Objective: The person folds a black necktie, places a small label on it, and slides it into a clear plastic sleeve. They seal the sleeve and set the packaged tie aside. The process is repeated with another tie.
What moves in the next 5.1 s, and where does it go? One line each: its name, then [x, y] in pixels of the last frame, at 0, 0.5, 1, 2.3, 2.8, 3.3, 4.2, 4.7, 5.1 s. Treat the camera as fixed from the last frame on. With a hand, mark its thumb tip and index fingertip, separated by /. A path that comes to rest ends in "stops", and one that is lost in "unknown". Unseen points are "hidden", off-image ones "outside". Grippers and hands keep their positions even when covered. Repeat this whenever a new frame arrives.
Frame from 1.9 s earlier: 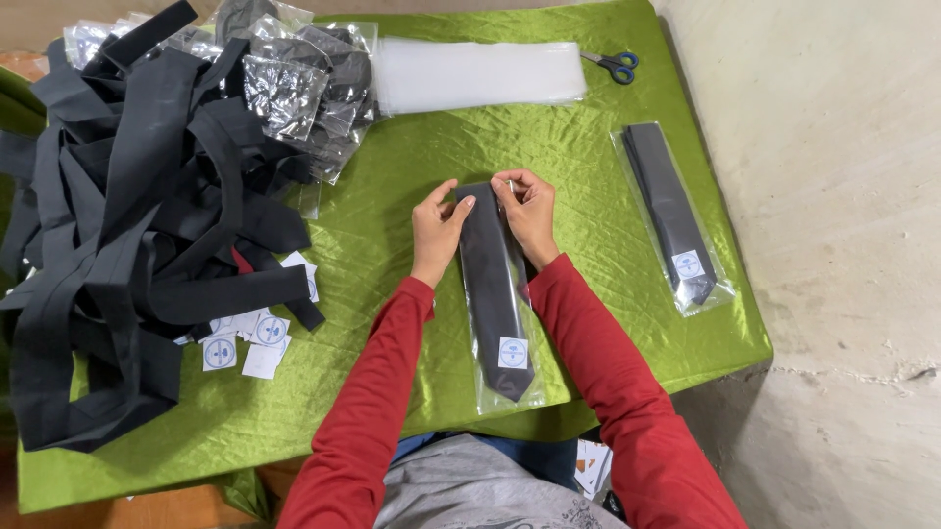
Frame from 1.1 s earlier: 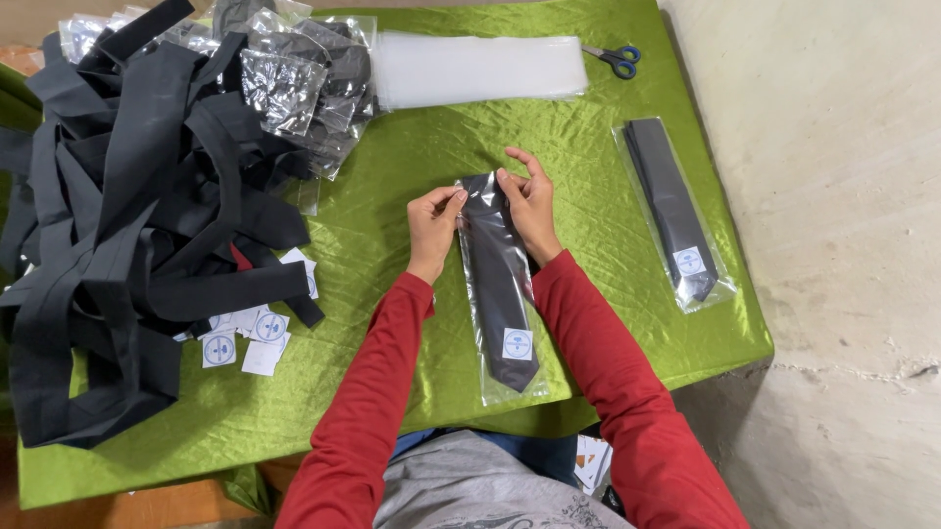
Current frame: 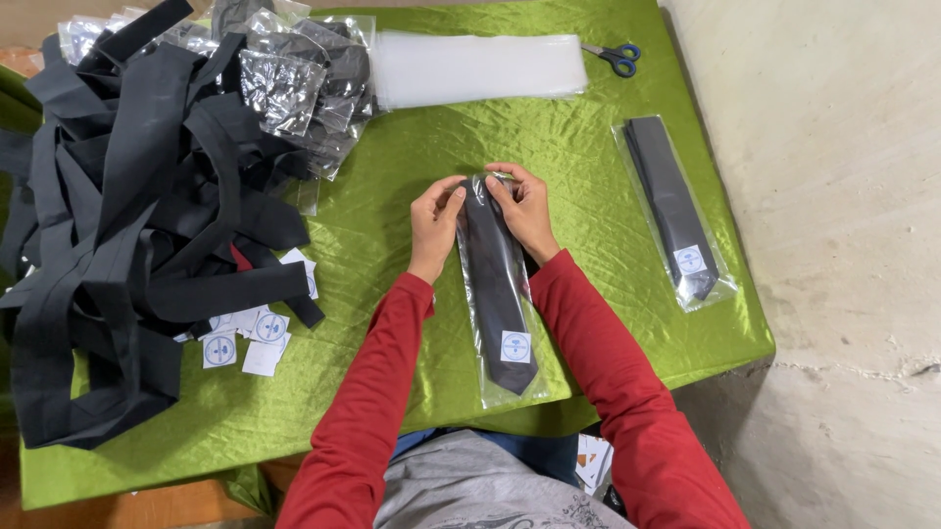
black necktie in clear plastic sleeve: [497, 287] [497, 287] [491, 283] [487, 245] [494, 248] [531, 241] [507, 279] [629, 148] [697, 197]
left hand: [464, 189]/[468, 175] [467, 192]/[460, 166] [471, 197]/[471, 194] [408, 284]/[402, 276] [422, 303]/[412, 283] [514, 338]/[513, 313] [420, 332]/[453, 317] [404, 319]/[382, 288] [404, 318]/[395, 296]
right hand: [489, 180]/[486, 169] [492, 178]/[488, 166] [500, 175]/[496, 162] [582, 195]/[596, 167] [551, 213]/[563, 180] [537, 290]/[557, 251] [559, 267]/[523, 225] [677, 218]/[682, 208] [726, 250]/[733, 224]

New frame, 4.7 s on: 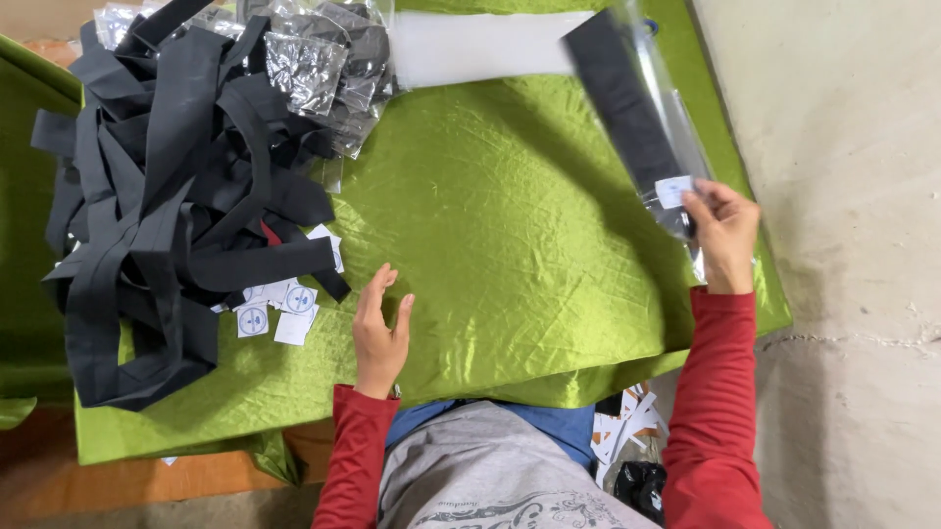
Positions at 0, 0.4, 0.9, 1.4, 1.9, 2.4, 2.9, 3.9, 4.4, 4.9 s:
black necktie in clear plastic sleeve: [635, 121] [706, 171] [701, 164] [661, 150] [651, 172] [665, 159] [669, 162] [661, 157] stops
black necktie: [165, 173] [165, 173] [165, 173] [165, 173] [165, 173] [165, 173] [165, 173] [165, 173] [149, 184] [144, 180]
left hand: [409, 296]/[387, 266] [408, 294]/[400, 273] [406, 295]/[399, 275] [412, 293]/[404, 276] [412, 295]/[405, 277] [413, 295]/[406, 277] [412, 296]/[407, 279] [224, 244]/[207, 226] [150, 203]/[121, 192] [135, 187]/[114, 188]
right hand: [685, 193]/[690, 182] [736, 225]/[744, 200] [714, 226]/[740, 196] [667, 227]/[681, 196] [673, 233]/[696, 210] [671, 234]/[691, 205] [676, 233]/[701, 203] unknown

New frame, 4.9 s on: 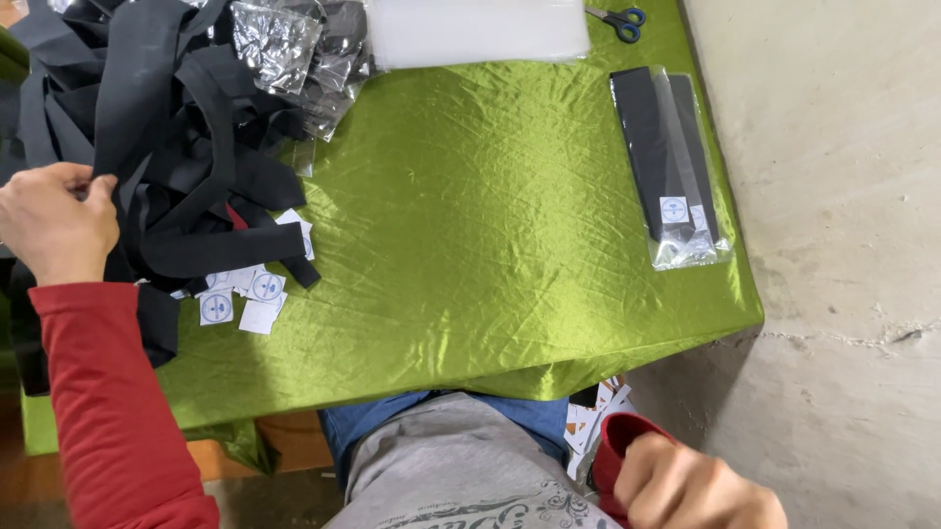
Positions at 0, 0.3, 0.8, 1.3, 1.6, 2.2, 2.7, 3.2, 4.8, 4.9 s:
black necktie: [118, 159] [126, 126] [471, 200] [529, 215] [506, 194] [384, 187] [424, 254] [463, 279] hidden [309, 287]
left hand: [107, 166]/[84, 166] [115, 104]/[102, 89] [470, 198]/[458, 127] [296, 129]/[238, 82] [203, 107]/[131, 87] unknown

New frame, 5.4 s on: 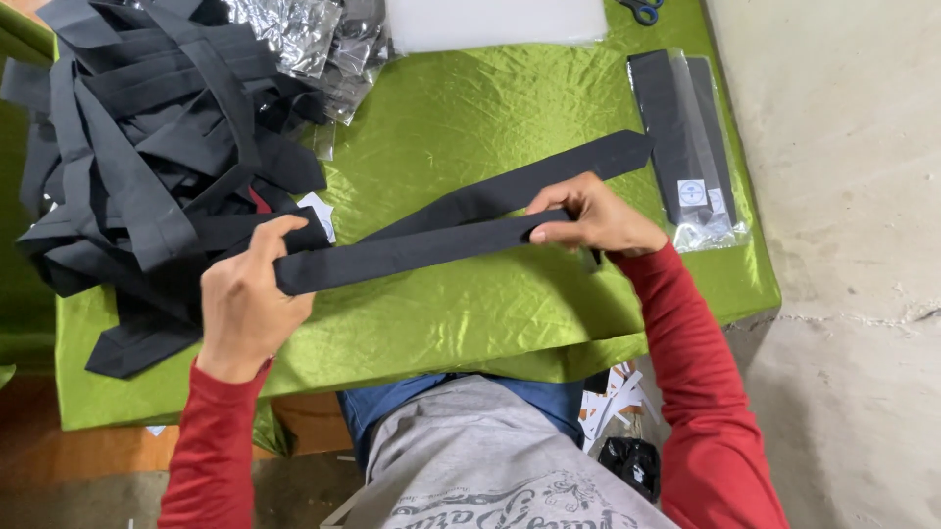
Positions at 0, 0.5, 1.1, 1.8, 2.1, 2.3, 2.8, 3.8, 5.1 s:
black necktie: [419, 247] [433, 217] [435, 224] [427, 203] [435, 220] [442, 215] [440, 206] [418, 226] [434, 232]
left hand: [305, 274]/[305, 229] [248, 302]/[250, 243] [293, 318]/[260, 297] [241, 306]/[232, 305] [215, 310]/[221, 313] [233, 310]/[242, 318] [235, 308]/[245, 315] [239, 330]/[241, 344] [276, 341]/[245, 320]
right hand: [533, 240]/[527, 229] [612, 145]/[624, 145] [617, 156]/[622, 141] [643, 146]/[641, 108] [653, 121]/[653, 138] [652, 122]/[646, 113] [649, 117]/[644, 112] [497, 147]/[494, 151] [604, 109]/[607, 99]

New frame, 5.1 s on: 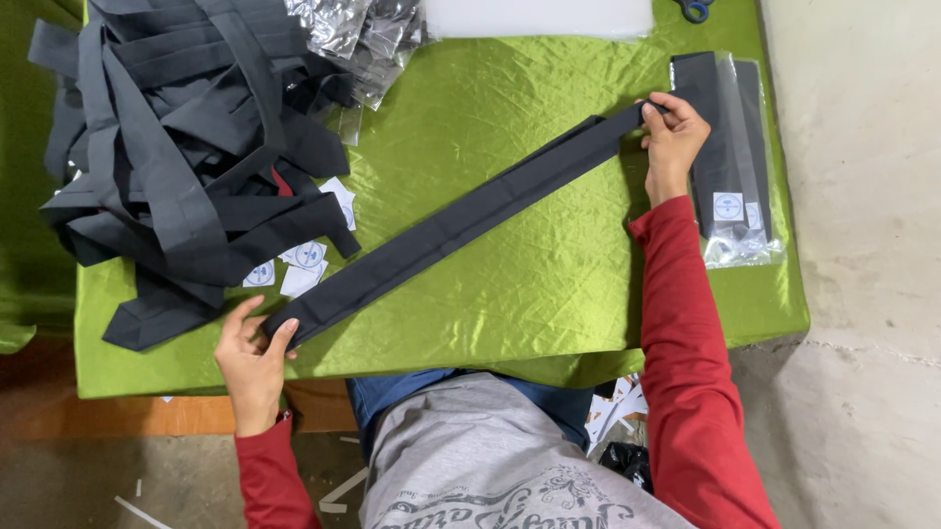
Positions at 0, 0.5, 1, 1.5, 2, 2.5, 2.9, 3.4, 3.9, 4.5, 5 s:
black necktie: [459, 222] [456, 225] [458, 221] [457, 220] [433, 231] [440, 227] [440, 228] [446, 222] [448, 223] [444, 225] [441, 228]
left hand: [293, 322]/[263, 299] [290, 334]/[253, 304] [293, 315]/[249, 296] [455, 270]/[454, 235] [465, 261]/[460, 225] [538, 200]/[526, 161] [527, 186]/[526, 161] [540, 218]/[538, 178] stops
right hand: [644, 105]/[649, 95] [644, 110]/[656, 92] [646, 100]/[671, 75] [636, 108]/[644, 92] [596, 170]/[577, 154] [583, 155]/[594, 136] [583, 152]/[596, 132] [540, 176]/[526, 150] [551, 163]/[549, 127] [513, 196]/[500, 169] [578, 144]/[583, 113]

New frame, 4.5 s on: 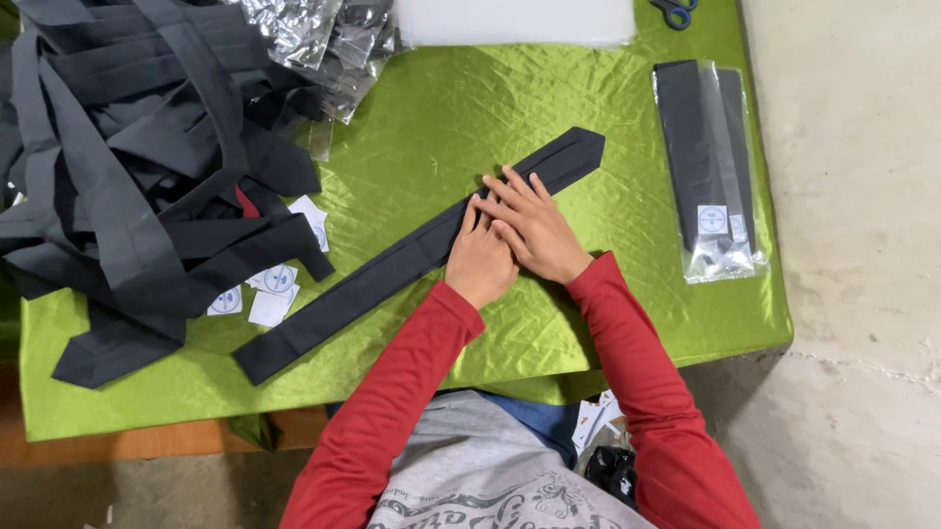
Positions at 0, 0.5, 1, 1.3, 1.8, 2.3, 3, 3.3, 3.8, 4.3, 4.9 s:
black necktie: [426, 248] [424, 251] [429, 248] [420, 258] [426, 245] [444, 276] [449, 282] [458, 281] [460, 274] stops
left hand: [527, 248]/[523, 199] [526, 246]/[515, 202] [356, 355]/[330, 312] [296, 373]/[260, 340] [263, 368]/[252, 372] [245, 400]/[267, 403] [554, 273]/[526, 214] [555, 254]/[556, 207] [561, 289]/[552, 242] [566, 289]/[556, 238] [563, 288]/[563, 242]
right hand: [497, 220]/[483, 191] [562, 163]/[567, 130] [573, 162]/[576, 134] [566, 164]/[574, 129] [592, 147]/[599, 140] [633, 197]/[620, 184] [628, 213]/[611, 192] [643, 204]/[630, 190] [544, 239]/[534, 207] [563, 243]/[557, 209] [547, 249]/[544, 212]

